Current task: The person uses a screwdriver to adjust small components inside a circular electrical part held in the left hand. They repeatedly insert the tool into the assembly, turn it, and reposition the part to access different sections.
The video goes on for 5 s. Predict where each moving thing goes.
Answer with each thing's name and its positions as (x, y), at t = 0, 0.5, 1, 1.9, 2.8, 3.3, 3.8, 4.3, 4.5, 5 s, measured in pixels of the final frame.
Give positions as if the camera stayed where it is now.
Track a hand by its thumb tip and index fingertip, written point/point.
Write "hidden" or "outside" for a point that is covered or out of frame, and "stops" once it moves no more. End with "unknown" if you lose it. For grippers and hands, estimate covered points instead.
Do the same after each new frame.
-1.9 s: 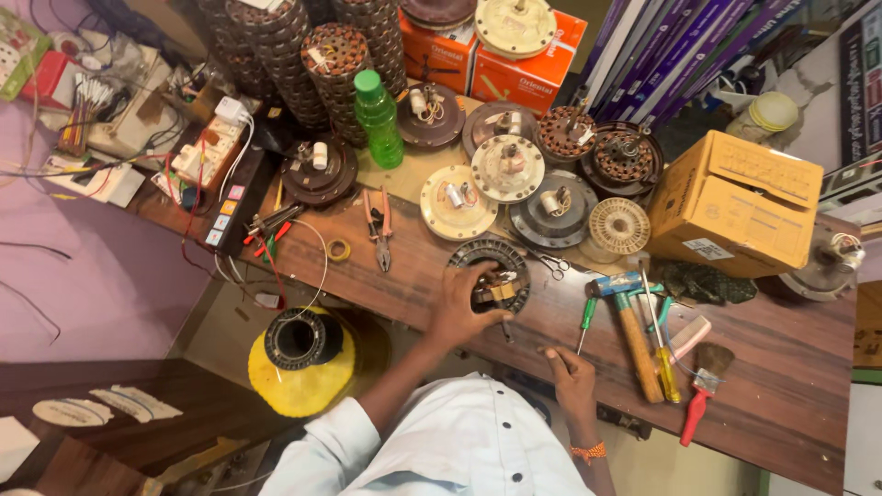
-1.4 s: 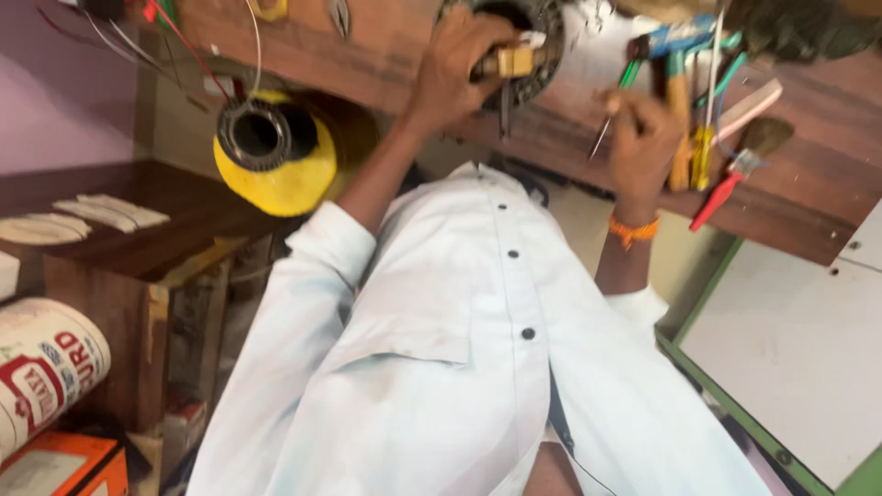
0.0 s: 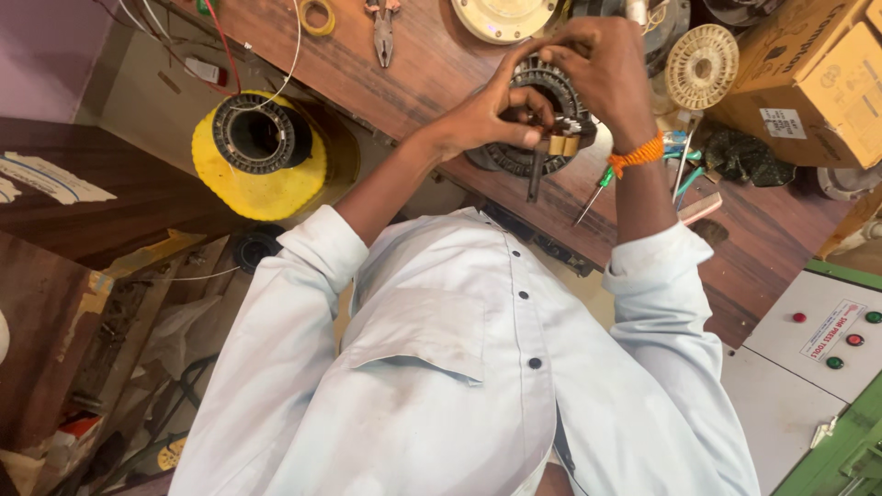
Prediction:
fan motor stator with shaft and copper windings: (551, 141) (554, 145) (548, 153) (542, 141) (552, 160) (547, 159) (534, 160) (511, 136) (513, 134) (521, 135)
left hand: (541, 136)/(540, 33) (545, 171)/(559, 64) (553, 167)/(562, 113) (522, 128)/(518, 68) (549, 192)/(565, 119) (544, 186)/(556, 131) (543, 179)/(533, 134) (501, 147)/(519, 117) (503, 145)/(517, 113) (515, 150)/(506, 98)
right hand: (550, 45)/(551, 38) (585, 179)/(586, 180) (582, 199)/(579, 206) (551, 88)/(553, 84) (561, 205)/(566, 210) (579, 193)/(580, 204) (556, 207)/(559, 215) (560, 173)/(568, 185) (555, 140)/(565, 152) (539, 72)/(550, 68)

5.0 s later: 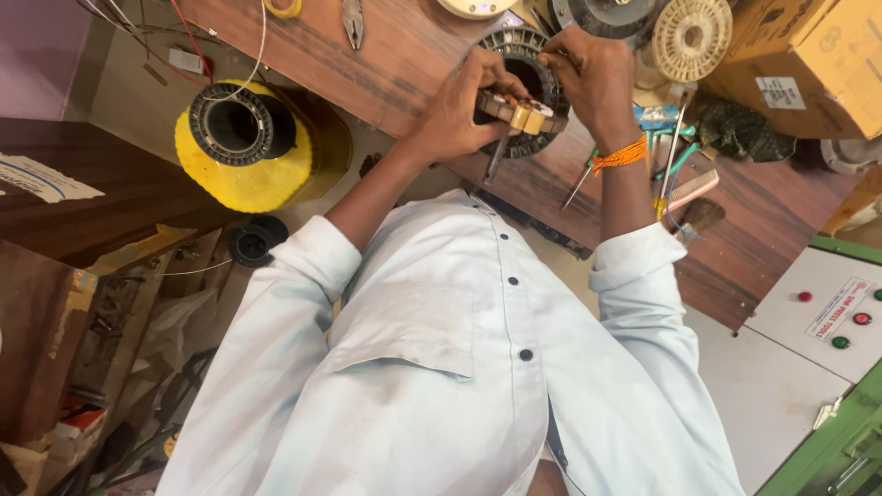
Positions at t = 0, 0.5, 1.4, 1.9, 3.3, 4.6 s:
fan motor stator with shaft and copper windings: (520, 114) (532, 130) (530, 129) (534, 133) (530, 120) (537, 134)
left hand: (514, 131)/(503, 76) (517, 134)/(516, 58) (522, 177)/(547, 79) (522, 139)/(539, 109) (527, 146)/(513, 77) (532, 150)/(542, 111)
right hand: (537, 47)/(549, 42) (542, 42)/(556, 38) (522, 200)/(526, 206) (604, 144)/(616, 154) (548, 49)/(554, 49) (568, 177)/(571, 180)

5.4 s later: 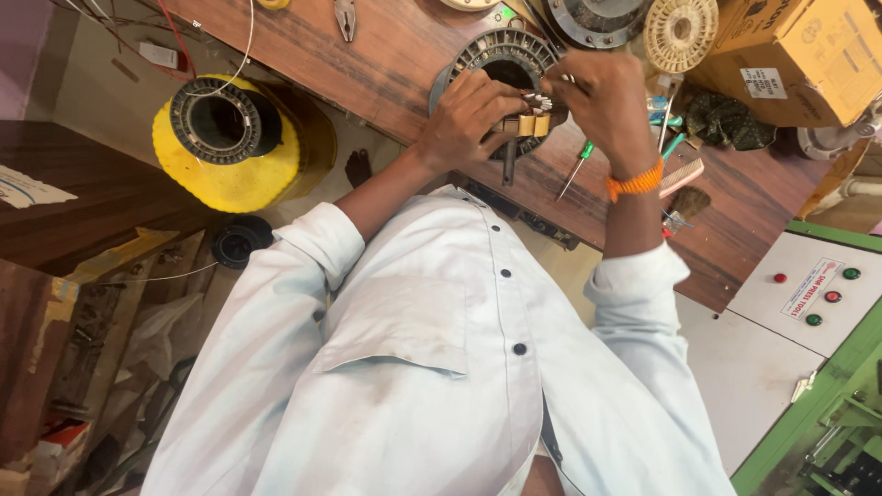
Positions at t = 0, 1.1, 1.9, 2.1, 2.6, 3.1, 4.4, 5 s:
fan motor stator with shaft and copper windings: (522, 121) (533, 120) (539, 114) (534, 111) (537, 112) (529, 117) (526, 130) (520, 133)
left hand: (518, 135)/(520, 105) (531, 138)/(526, 60) (537, 128)/(541, 83) (534, 136)/(538, 99) (533, 131)/(537, 98) (523, 136)/(528, 87) (521, 120)/(533, 102) (504, 125)/(508, 116)
right hand: (544, 76)/(550, 76) (540, 146)/(551, 147) (539, 162)/(545, 166) (546, 134)/(545, 136) (549, 139)/(546, 146) (535, 139)/(532, 146) (533, 152)/(528, 161) (531, 160)/(527, 167)

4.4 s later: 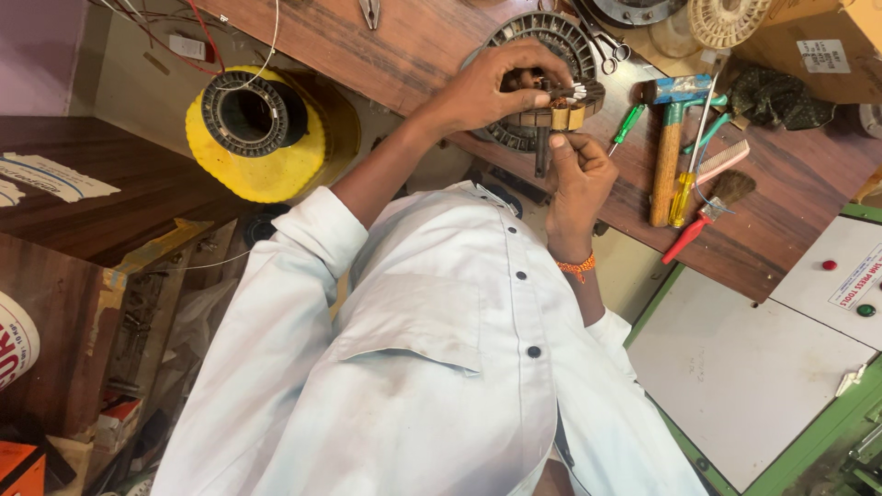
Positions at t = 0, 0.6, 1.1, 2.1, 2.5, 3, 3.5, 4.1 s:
fan motor stator with shaft and copper windings: (551, 113) (544, 117) (538, 123) (537, 101) (538, 111) (550, 121) stops
left hand: (545, 103)/(559, 83) (527, 109)/(532, 99) (550, 159)/(541, 79) (522, 67)/(503, 44) (544, 71)/(517, 15) (535, 105)/(552, 33) (541, 111)/(559, 32) (540, 109)/(564, 78)
right hand: (558, 136)/(553, 146) (556, 145)/(552, 152) (562, 163)/(562, 166) (546, 30)/(553, 23) (565, 32)/(565, 30) (563, 156)/(570, 158) (564, 158)/(570, 168) (560, 162)/(562, 173)

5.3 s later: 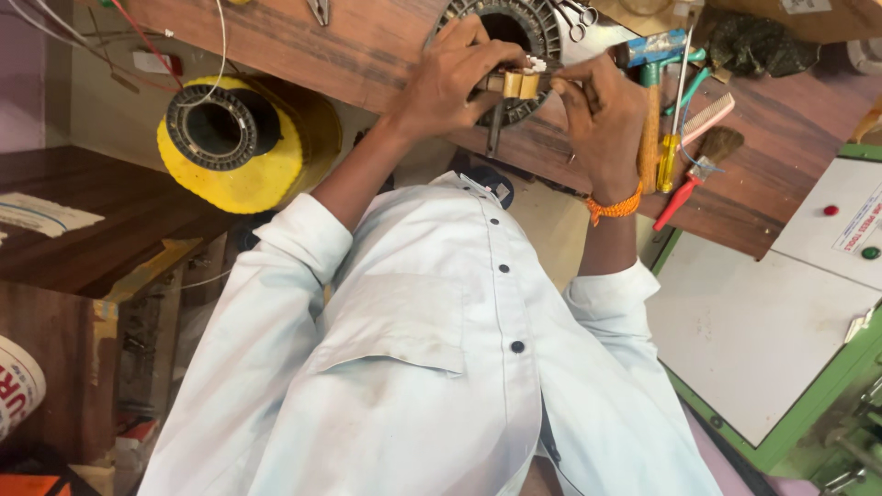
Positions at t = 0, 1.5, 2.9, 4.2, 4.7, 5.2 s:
fan motor stator with shaft and copper windings: (511, 83) (492, 81) (504, 85) (503, 83) (506, 97) (505, 101)
left hand: (500, 95)/(515, 61) (479, 102)/outside (500, 110)/(526, 11) (499, 106)/(498, 54) (499, 118)/(491, 30) (500, 122)/(505, 46)
right hand: (561, 79)/(571, 82) outside (525, 127)/(530, 133) (517, 28)/(519, 16) (528, 42)/(537, 29) (526, 145)/(533, 148)

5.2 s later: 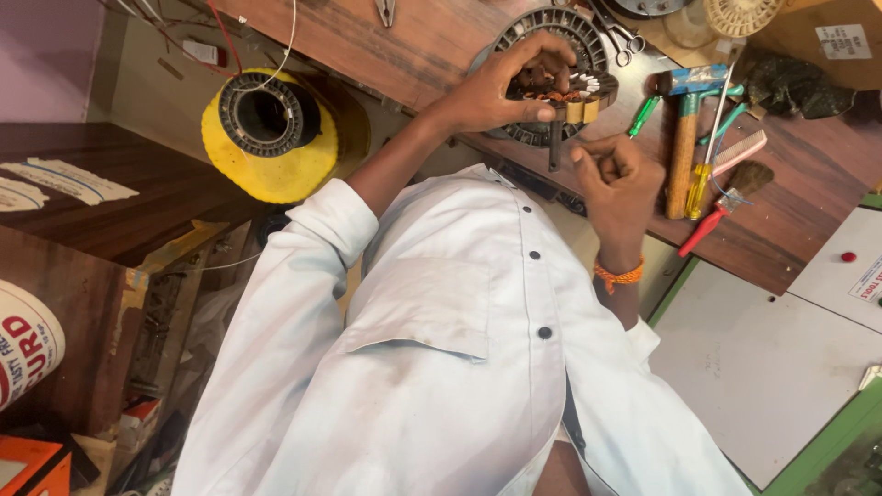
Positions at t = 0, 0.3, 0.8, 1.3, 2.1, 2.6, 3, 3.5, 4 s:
fan motor stator with shaft and copper windings: (566, 106) (567, 107) (564, 110) (565, 111) (561, 119) (559, 120) (556, 121) (545, 107) (561, 121)
left hand: (559, 126)/(572, 53) (572, 126)/(573, 68) (551, 123)/(559, 87) (552, 100)/(541, 36) (557, 115)/(560, 74) (549, 125)/(561, 96) (549, 127)/(548, 105) (549, 127)/(513, 64) (553, 142)/(540, 53)
right hand: (579, 153)/(585, 156) (562, 172)/(568, 180) (615, 89)/(633, 93) (568, 24)/(569, 20) (566, 167)/(573, 176) (611, 140)/(608, 137) (582, 86)/(583, 86) (544, 41)/(545, 39) (586, 141)/(593, 138)

